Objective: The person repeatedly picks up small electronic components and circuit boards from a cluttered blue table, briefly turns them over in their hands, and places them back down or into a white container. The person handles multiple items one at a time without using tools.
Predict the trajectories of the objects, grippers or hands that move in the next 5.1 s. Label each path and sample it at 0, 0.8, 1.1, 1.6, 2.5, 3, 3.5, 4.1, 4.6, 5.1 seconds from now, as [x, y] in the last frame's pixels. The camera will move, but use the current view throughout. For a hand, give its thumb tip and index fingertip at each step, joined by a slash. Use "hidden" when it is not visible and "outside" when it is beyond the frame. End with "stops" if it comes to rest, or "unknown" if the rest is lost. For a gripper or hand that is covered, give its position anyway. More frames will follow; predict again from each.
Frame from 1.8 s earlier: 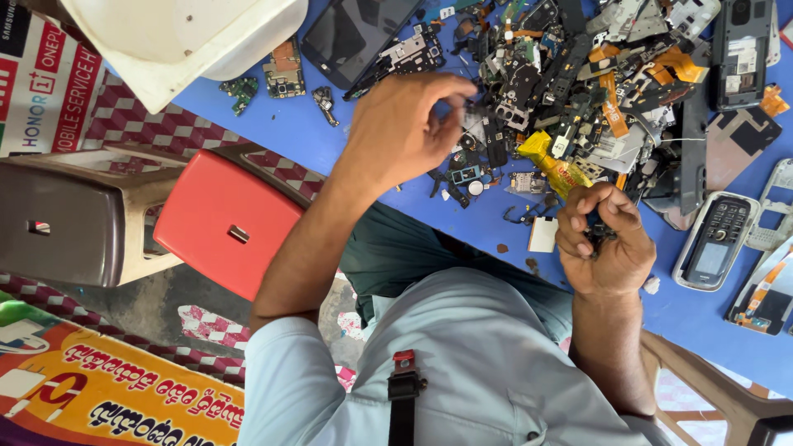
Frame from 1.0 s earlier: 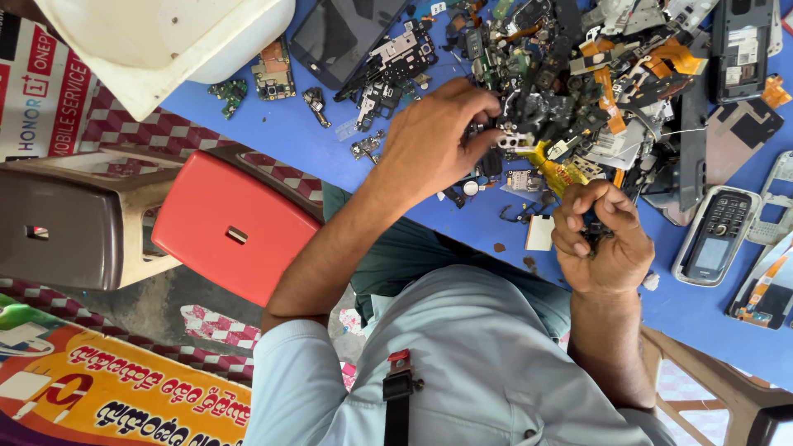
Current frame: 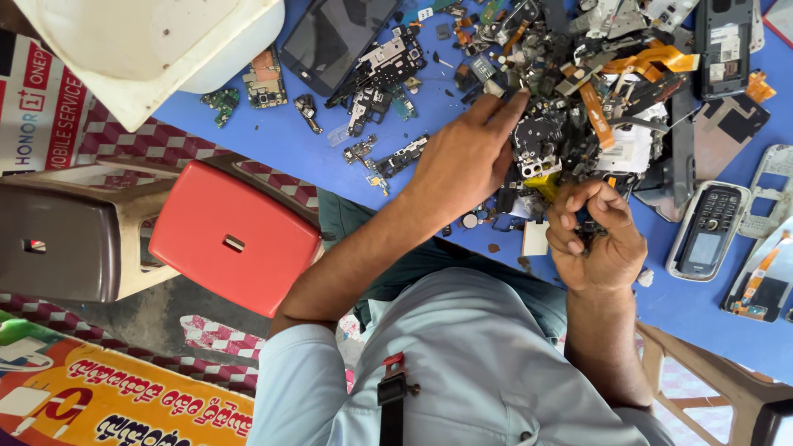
handful of small dark phone components: [587, 227] [587, 224] [587, 224] [587, 225] [583, 203] [583, 215] [587, 212] [586, 218] stops
tiny camera module: hidden hidden [522, 60] [521, 57] [560, 187] [578, 195] [568, 203] [574, 215] hidden hidden
left hand: [500, 148]/[520, 91] [502, 76]/[512, 73] [500, 89]/[516, 74] [510, 70]/[516, 59] [558, 188]/[560, 183] [543, 201]/[564, 180] [563, 207]/[562, 200] [558, 220]/[566, 210] [519, 152]/[533, 129] [446, 51]/[459, 31]
right hand: [602, 203]/[578, 213] [600, 198]/[578, 204] [602, 199]/[580, 206] [602, 200]/[580, 206] [568, 196]/[564, 185] [595, 192]/[585, 194] [601, 192]/[590, 193] [615, 197]/[584, 209] [601, 184]/[576, 199] [597, 189]/[576, 201]

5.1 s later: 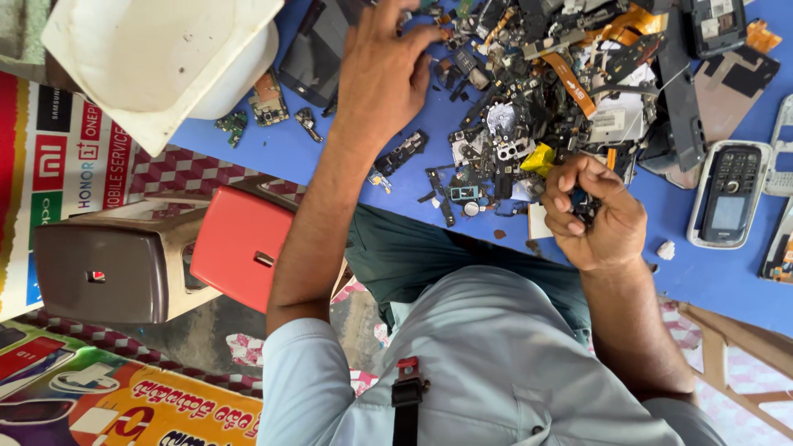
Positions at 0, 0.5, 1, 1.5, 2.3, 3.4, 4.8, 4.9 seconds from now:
handful of small dark phone components: [584, 204] [587, 199] [590, 200] [591, 199] [599, 202] [575, 208] [555, 205] [555, 205]
tiny metallic component: hidden hidden hidden hidden [443, 3] [455, 89] hidden hidden
left hand: [424, 58]/[432, 38] [434, 103]/[457, 77] [409, 67]/[430, 27] [407, 47]/[426, 34] [430, 5]/outside [447, 99]/[448, 75] [419, 6]/[411, 6] [416, 19]/[416, 14]
right hand: [594, 173]/[573, 188] [610, 168]/[575, 192] [615, 171]/[580, 192] [615, 173]/[581, 192] [622, 175]/[588, 190] [594, 175]/[563, 185] [553, 178]/[538, 183] [554, 178]/[539, 185]

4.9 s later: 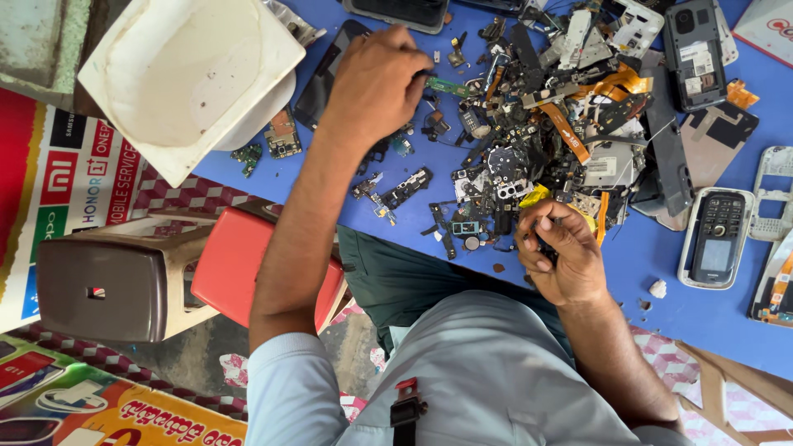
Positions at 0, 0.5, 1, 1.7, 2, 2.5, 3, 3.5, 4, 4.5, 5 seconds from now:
handful of small dark phone components: [546, 245] [546, 237] [541, 238] [530, 250] [540, 251] [557, 250] [553, 248] [560, 249] [560, 250] [535, 244] [502, 222]
black and silver perforated cover plate: [384, 113] [384, 113] [384, 113] [384, 113] [384, 113] [379, 113] [461, 181] [455, 192] [455, 192] [455, 192] hidden
narrow black phone board strip: hidden hidden hidden hidden hidden hidden hidden hidden [346, 152] [420, 164] [450, 175]
tiny dark component: hidden [443, 20] [449, 23] [515, 229] hidden hidden hidden hidden hidden hidden hidden
left hand: [423, 73]/[424, 69] [436, 45]/[443, 38] [442, 41]/[443, 35] [492, 235]/[500, 224] [511, 245]/[505, 218] [379, 137]/[367, 96] [460, 212]/[451, 179] [349, 146]/[330, 125] [356, 138]/[348, 130] [419, 173]/[410, 161] [436, 184]/[438, 175]
right hand: [545, 220]/[532, 226] [533, 225]/[527, 221] [533, 217]/[521, 217] [540, 215]/[517, 228] [547, 215]/[527, 226] [577, 220]/[545, 236] [571, 222]/[542, 237] [578, 223]/[551, 239] [579, 225]/[553, 244] [541, 222]/[521, 226] [489, 197]/[485, 197]

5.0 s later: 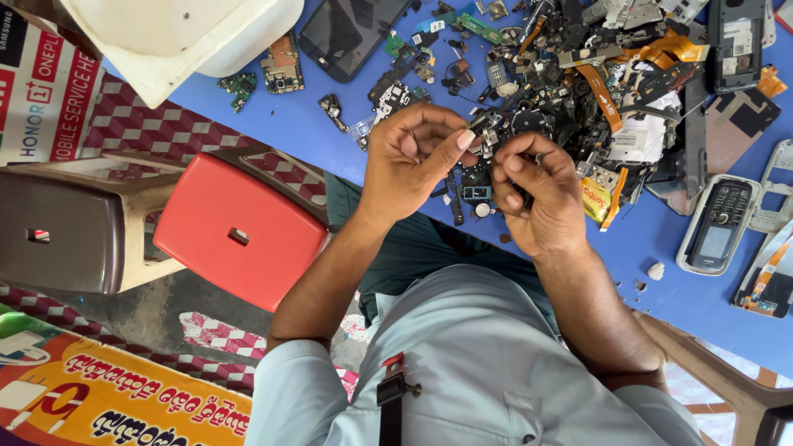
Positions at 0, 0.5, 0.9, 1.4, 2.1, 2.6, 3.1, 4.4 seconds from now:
handful of small dark phone components: [525, 188] [526, 175] [533, 172] stops
narrow black phone board strip: [480, 130] [485, 143] [487, 149] [483, 151] [481, 143] [478, 141] [476, 140] [467, 131]
left hand: [464, 139]/[465, 130] [474, 148]/[468, 144] [479, 155]/[475, 144] [478, 163]/[469, 148] [472, 156]/[464, 137] [473, 156]/[463, 141] [471, 151]/[461, 140] [463, 146]/[455, 133]
right hand: [515, 160]/[510, 160] [501, 167]/[503, 155] [497, 169]/[506, 155] [488, 170]/[503, 156] [498, 163]/[503, 153] [488, 161]/[495, 156] [482, 172]/[497, 153] [488, 167]/[502, 154]

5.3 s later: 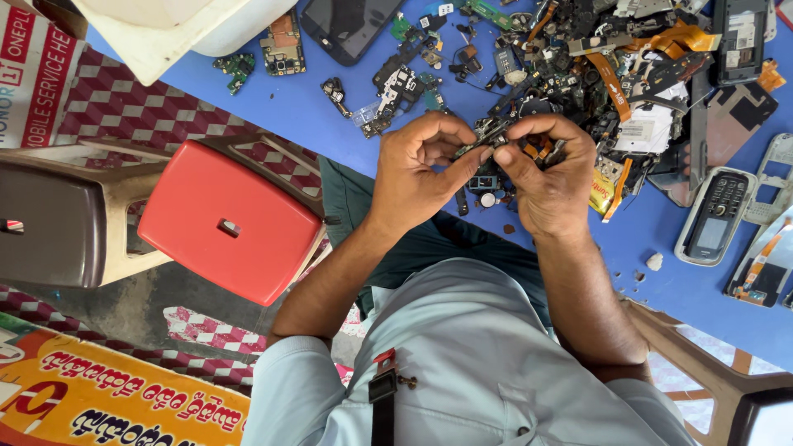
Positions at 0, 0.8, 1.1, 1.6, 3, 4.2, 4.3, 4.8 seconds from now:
handful of small dark phone components: [543, 151] [547, 153] [551, 154] [542, 158] [614, 198] [602, 213] stops
narrow black phone board strip: [486, 139] [485, 147] [485, 148] [481, 141] [303, 79] [335, 21] [334, 17] [342, 14]
left hand: [484, 155]/[473, 144] [487, 155]/[478, 143] [483, 162]/[484, 143] [481, 147]/[487, 135] [290, 57]/[299, 82] [320, 53]/[335, 29] [322, 42]/[332, 13] [305, 27]/outside
right hand: [501, 151]/[515, 136] [506, 145]/[514, 136] [516, 145]/[519, 134] [513, 151]/[509, 141] [648, 161]/[619, 199] [621, 181]/[599, 204] stops

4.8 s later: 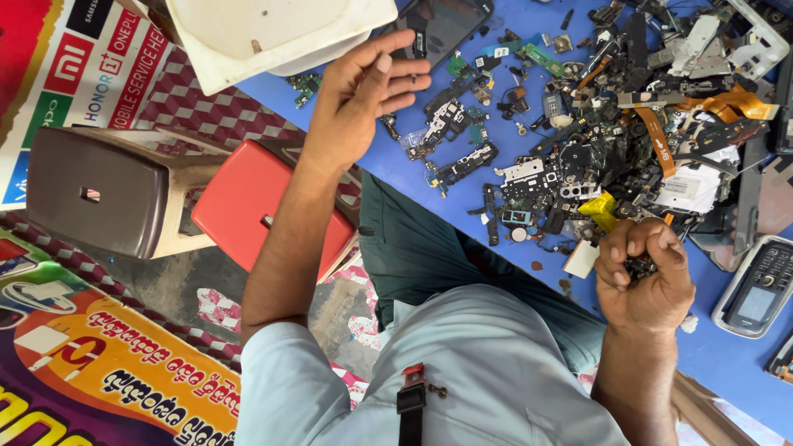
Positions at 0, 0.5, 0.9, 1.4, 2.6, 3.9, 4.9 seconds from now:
small black curved phone part: [451, 90] [451, 90] [451, 90] [451, 97] [473, 131] stops
left hand: [384, 60]/[407, 35] [450, 116]/[463, 86] [450, 111]/[455, 64] [437, 104]/[440, 76] [406, 112]/[410, 100] [393, 153]/[384, 131] [486, 198]/[499, 184]
right hand: [665, 239]/[638, 256] [663, 241]/[636, 259] [664, 242]/[639, 258] [660, 242]/[635, 259] [662, 243]/[638, 266] [673, 246]/[650, 269] [656, 247]/[629, 267]

